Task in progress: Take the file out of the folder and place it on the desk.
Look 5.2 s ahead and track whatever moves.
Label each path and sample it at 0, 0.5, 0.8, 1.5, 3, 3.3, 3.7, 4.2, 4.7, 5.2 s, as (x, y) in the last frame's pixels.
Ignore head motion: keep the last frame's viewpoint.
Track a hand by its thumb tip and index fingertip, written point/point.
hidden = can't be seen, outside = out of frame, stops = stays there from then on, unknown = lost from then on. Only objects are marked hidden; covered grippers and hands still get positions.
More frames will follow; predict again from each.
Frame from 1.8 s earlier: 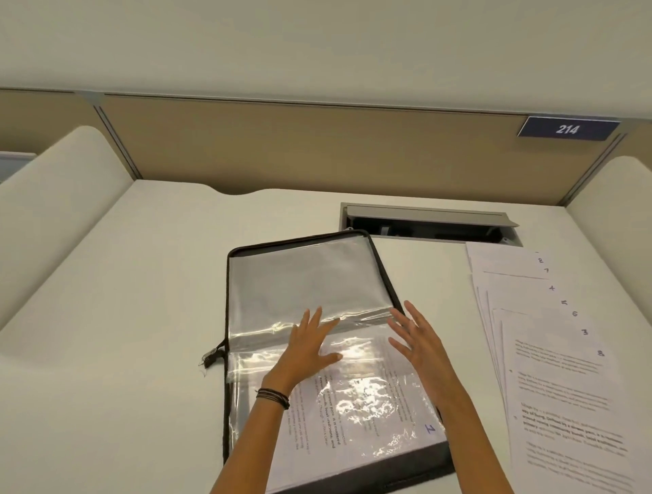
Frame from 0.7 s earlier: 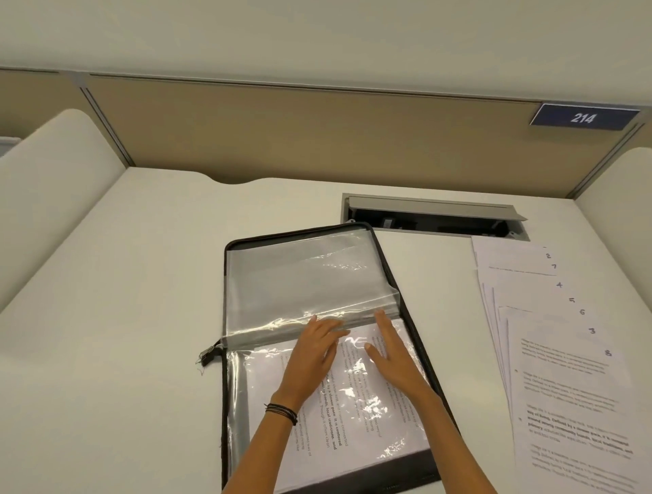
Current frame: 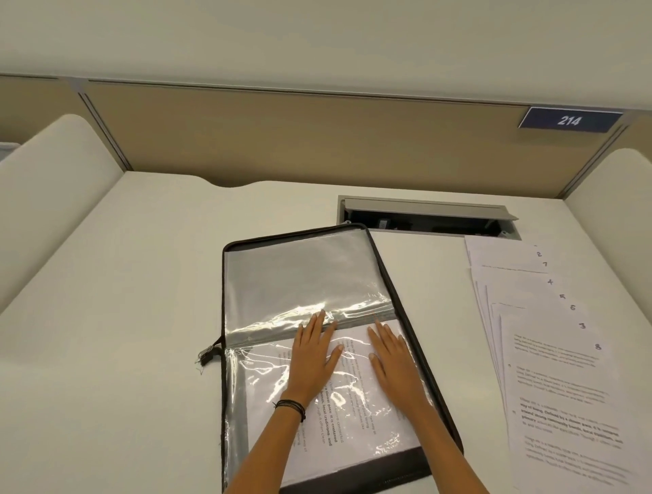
printed sheet numbered 1: (331, 399) (331, 399) (331, 399) (335, 403) (339, 400) (345, 395) (373, 382) (373, 386) (379, 383) (478, 361)
left hand: (342, 342)/(335, 318) (372, 361)/(359, 332) (396, 361)/(371, 337) (386, 362)/(372, 329) (374, 352)/(370, 328) (383, 362)/(371, 328) (388, 354)/(373, 320) (386, 361)/(376, 330) (379, 358)/(377, 332) (391, 346)/(389, 319)
right hand: (371, 350)/(369, 326) (395, 373)/(395, 351) (425, 383)/(416, 366) (443, 394)/(432, 386) (414, 386)/(420, 393) (417, 374)/(427, 381) (474, 337)/(467, 341) (462, 374)/(469, 374) (473, 382)/(485, 376) (606, 363)/(605, 354)

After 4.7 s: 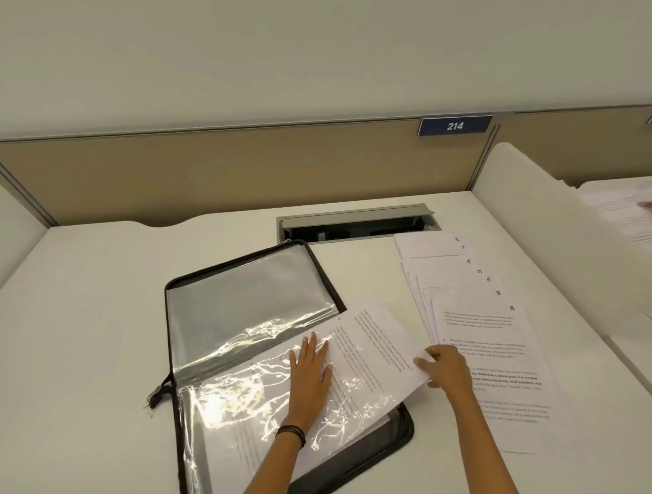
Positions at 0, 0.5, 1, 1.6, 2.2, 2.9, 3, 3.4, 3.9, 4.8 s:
printed sheet numbered 1: (331, 382) (405, 339) (457, 319) (474, 326) (488, 380) (496, 375) stops
left hand: (328, 359)/(324, 335) (337, 345)/(332, 321) (398, 304)/(377, 265) (423, 309)/(434, 310) (455, 371)/(457, 365) (367, 341)/(374, 332) (356, 346)/(364, 333) (363, 407)/(328, 345) (340, 376)/(335, 352) (298, 319)/(304, 296)
right hand: (413, 361)/(423, 354) (500, 315)/(500, 309) (551, 296)/(550, 290) (575, 315)/(594, 290) (500, 367)/(498, 351) (442, 354)/(433, 342) (430, 353)/(421, 343) (389, 370)/(380, 366) (369, 354)/(364, 344) (341, 270)/(324, 278)

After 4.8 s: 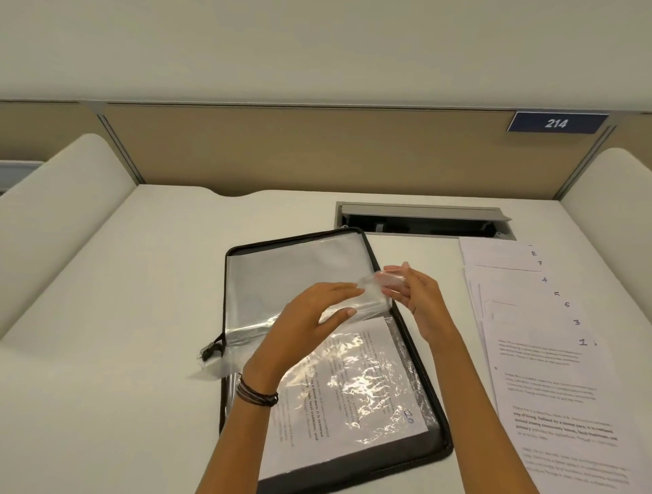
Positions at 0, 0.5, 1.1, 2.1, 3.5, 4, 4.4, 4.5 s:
left hand: (355, 308)/(363, 286) (338, 309)/(346, 299) (340, 338)/(338, 313) (398, 366)/(373, 329) (385, 359)/(373, 329) stops
right hand: (403, 265)/(383, 271) (412, 243)/(390, 243) (400, 289)/(398, 278) (424, 373)/(416, 362) (408, 391)/(412, 386) (403, 389)/(412, 392) (419, 376)/(426, 387) (424, 372)/(431, 383)

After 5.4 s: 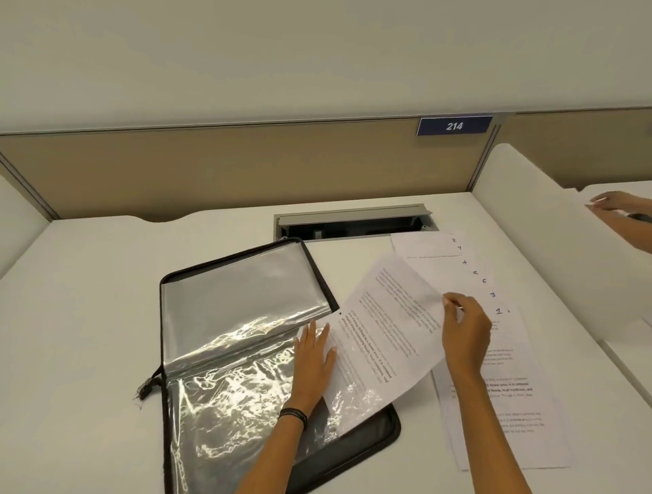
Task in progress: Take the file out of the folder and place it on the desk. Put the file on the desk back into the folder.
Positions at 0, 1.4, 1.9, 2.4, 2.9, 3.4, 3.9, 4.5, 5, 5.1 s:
printed sheet numbered 10: (372, 344) (469, 328) (469, 372) (482, 394) (494, 392) stops
left hand: (334, 343)/(326, 319) (426, 314)/(428, 320) (437, 365)/(435, 352) (458, 390)/(454, 367) (429, 376)/(435, 368) (334, 342)/(341, 336) (238, 343)/(242, 325) (247, 356)/(233, 328) (244, 361)/(233, 331) (241, 359)/(234, 332)
right hand: (449, 300)/(447, 295) (591, 299)/(592, 278) (496, 352)/(483, 338) (484, 375)/(479, 361) (488, 381)/(485, 366) (402, 358)/(394, 343) (331, 363)/(331, 335) (311, 365)/(336, 332) (325, 364)/(334, 332) (326, 360)/(329, 335)

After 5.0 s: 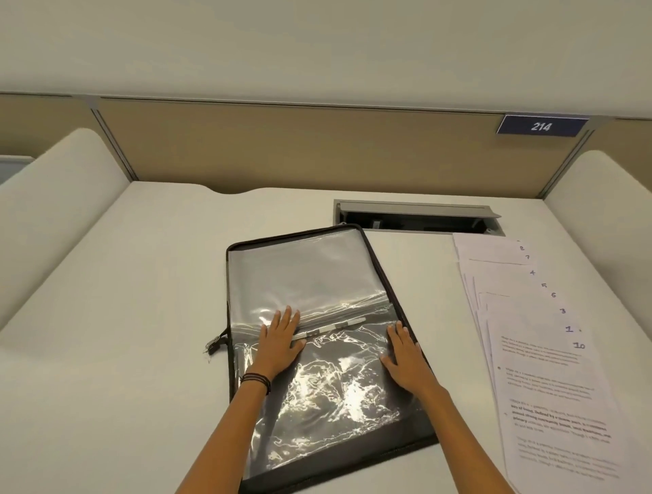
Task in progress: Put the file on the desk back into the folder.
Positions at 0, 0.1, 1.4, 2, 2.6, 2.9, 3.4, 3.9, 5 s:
blue zip folder with clear sleeves: (314, 326) (314, 326) (319, 323) (320, 326) (321, 329) (312, 328) (307, 332) (305, 339) (304, 342)
left hand: (303, 336)/(294, 306) (301, 333)/(295, 307) (238, 325)/(247, 307) (282, 328)/(292, 306) (318, 335)/(327, 315) (311, 339)/(317, 313) (302, 355)/(308, 319) (303, 373)/(308, 327) (302, 377)/(306, 332)
right hand: (382, 352)/(393, 322) (384, 348)/(388, 324) (234, 430)/(237, 394) (262, 401)/(242, 379) (285, 416)/(279, 421) (303, 421)/(301, 425) (338, 420)/(342, 423) (359, 421)/(366, 426) (332, 385)/(328, 368)

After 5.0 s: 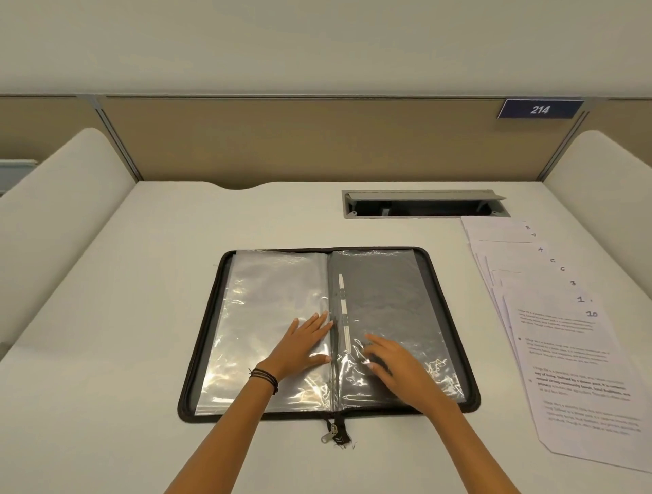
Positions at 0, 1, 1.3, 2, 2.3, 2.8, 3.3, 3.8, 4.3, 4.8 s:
blue zip folder with clear sleeves: (332, 324) (332, 324) (332, 326) (330, 324) (331, 323) (342, 321) (377, 315) (403, 314) (388, 314) (333, 321)
left hand: (335, 357)/(331, 316) (245, 345)/(224, 322) (215, 339)/(194, 325) (197, 302)/(202, 296) (216, 270)/(228, 263) (303, 264)/(310, 241) (352, 299)/(360, 278) (355, 335)/(360, 308) (352, 308)/(348, 284) (257, 268)/(248, 232)
right hand: (364, 362)/(358, 347) (340, 355)/(333, 337) (342, 354)/(334, 338) (343, 348)/(334, 334) (345, 327)/(334, 320) (365, 280)/(352, 265) (417, 284)/(405, 260) (460, 312)/(458, 291) (454, 282)/(423, 277) (331, 353)/(316, 340)

